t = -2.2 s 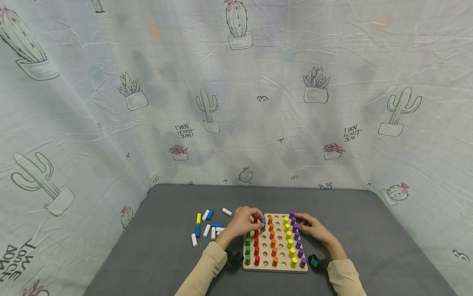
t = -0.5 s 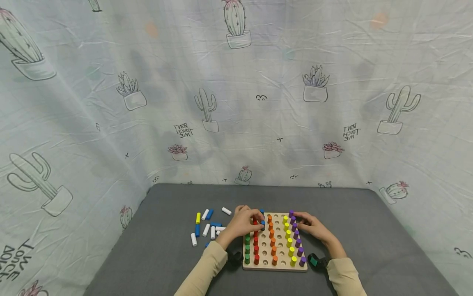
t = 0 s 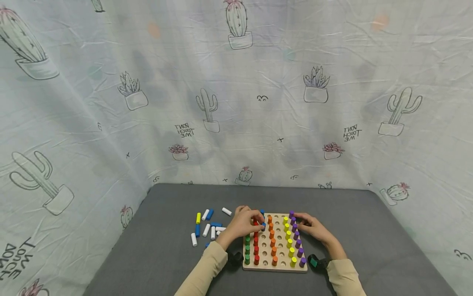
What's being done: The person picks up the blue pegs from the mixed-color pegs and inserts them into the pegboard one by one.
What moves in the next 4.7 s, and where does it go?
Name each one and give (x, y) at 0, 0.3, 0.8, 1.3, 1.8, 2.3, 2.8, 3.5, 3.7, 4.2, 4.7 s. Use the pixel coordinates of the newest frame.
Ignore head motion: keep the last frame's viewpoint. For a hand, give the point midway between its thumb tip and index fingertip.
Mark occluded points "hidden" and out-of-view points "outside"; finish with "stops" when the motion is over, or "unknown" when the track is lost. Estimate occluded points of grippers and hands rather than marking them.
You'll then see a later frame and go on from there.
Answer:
left hand: (262, 227) (260, 226) (255, 223) (249, 220) (240, 220) (229, 217) (220, 221) stops

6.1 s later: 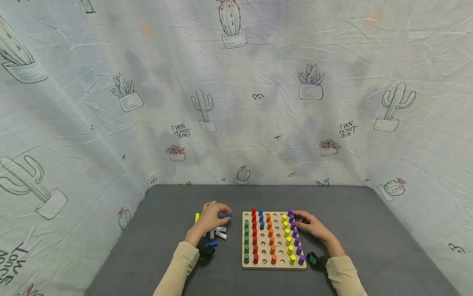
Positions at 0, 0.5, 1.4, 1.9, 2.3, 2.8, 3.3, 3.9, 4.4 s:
blue peg: (230, 215) (232, 215) (236, 215) (240, 215) (245, 214) (248, 214) (252, 216) (259, 223) (260, 224)
left hand: (228, 219) (231, 220) (235, 219) (239, 219) (244, 218) (247, 219) (251, 220) (257, 226) (258, 228)

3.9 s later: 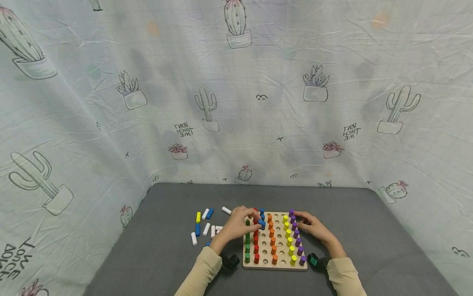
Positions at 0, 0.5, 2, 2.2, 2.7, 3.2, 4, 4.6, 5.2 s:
blue peg: (260, 222) (262, 224) (264, 229) (265, 230) (264, 232) stops
left hand: (258, 226) (259, 227) (263, 232) (263, 232) (263, 233) (260, 230) (250, 223) (240, 222) (231, 220)

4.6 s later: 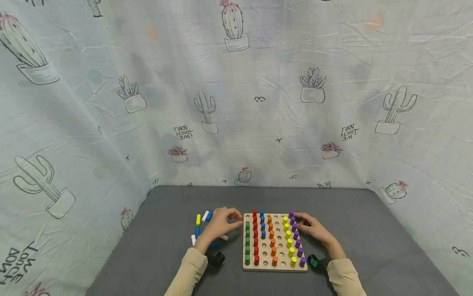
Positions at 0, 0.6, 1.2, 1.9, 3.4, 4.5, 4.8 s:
left hand: (240, 223) (230, 222) (222, 219) (215, 216) (210, 218) (214, 216) (215, 216)

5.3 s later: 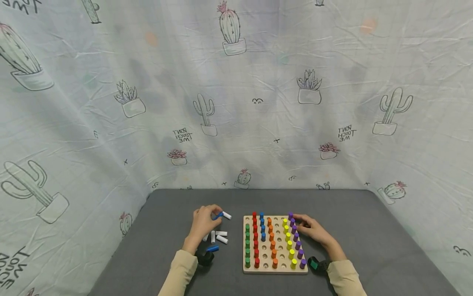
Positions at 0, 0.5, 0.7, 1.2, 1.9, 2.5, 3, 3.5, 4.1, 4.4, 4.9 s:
blue peg: (219, 215) (224, 214) (227, 215) (234, 216) (242, 216) (248, 220) (253, 223) (257, 227) (261, 229) (262, 230) (263, 232)
left hand: (219, 217) (224, 217) (227, 218) (234, 219) (241, 220) (247, 224) (251, 226) (256, 230) (260, 233) (261, 234) (262, 237)

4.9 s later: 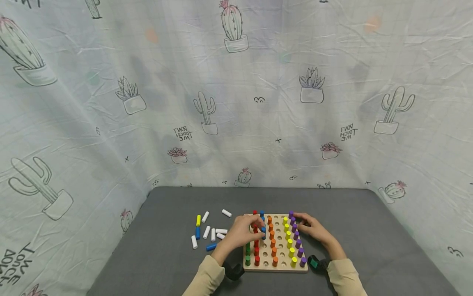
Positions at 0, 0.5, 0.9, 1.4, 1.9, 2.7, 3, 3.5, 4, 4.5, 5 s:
blue peg: (263, 229) (265, 234) (265, 237) (264, 238) (265, 239) stops
left hand: (262, 234) (264, 238) (264, 241) (263, 243) (264, 244) (264, 244) (264, 243) (260, 238) (251, 232) (241, 232) (232, 233)

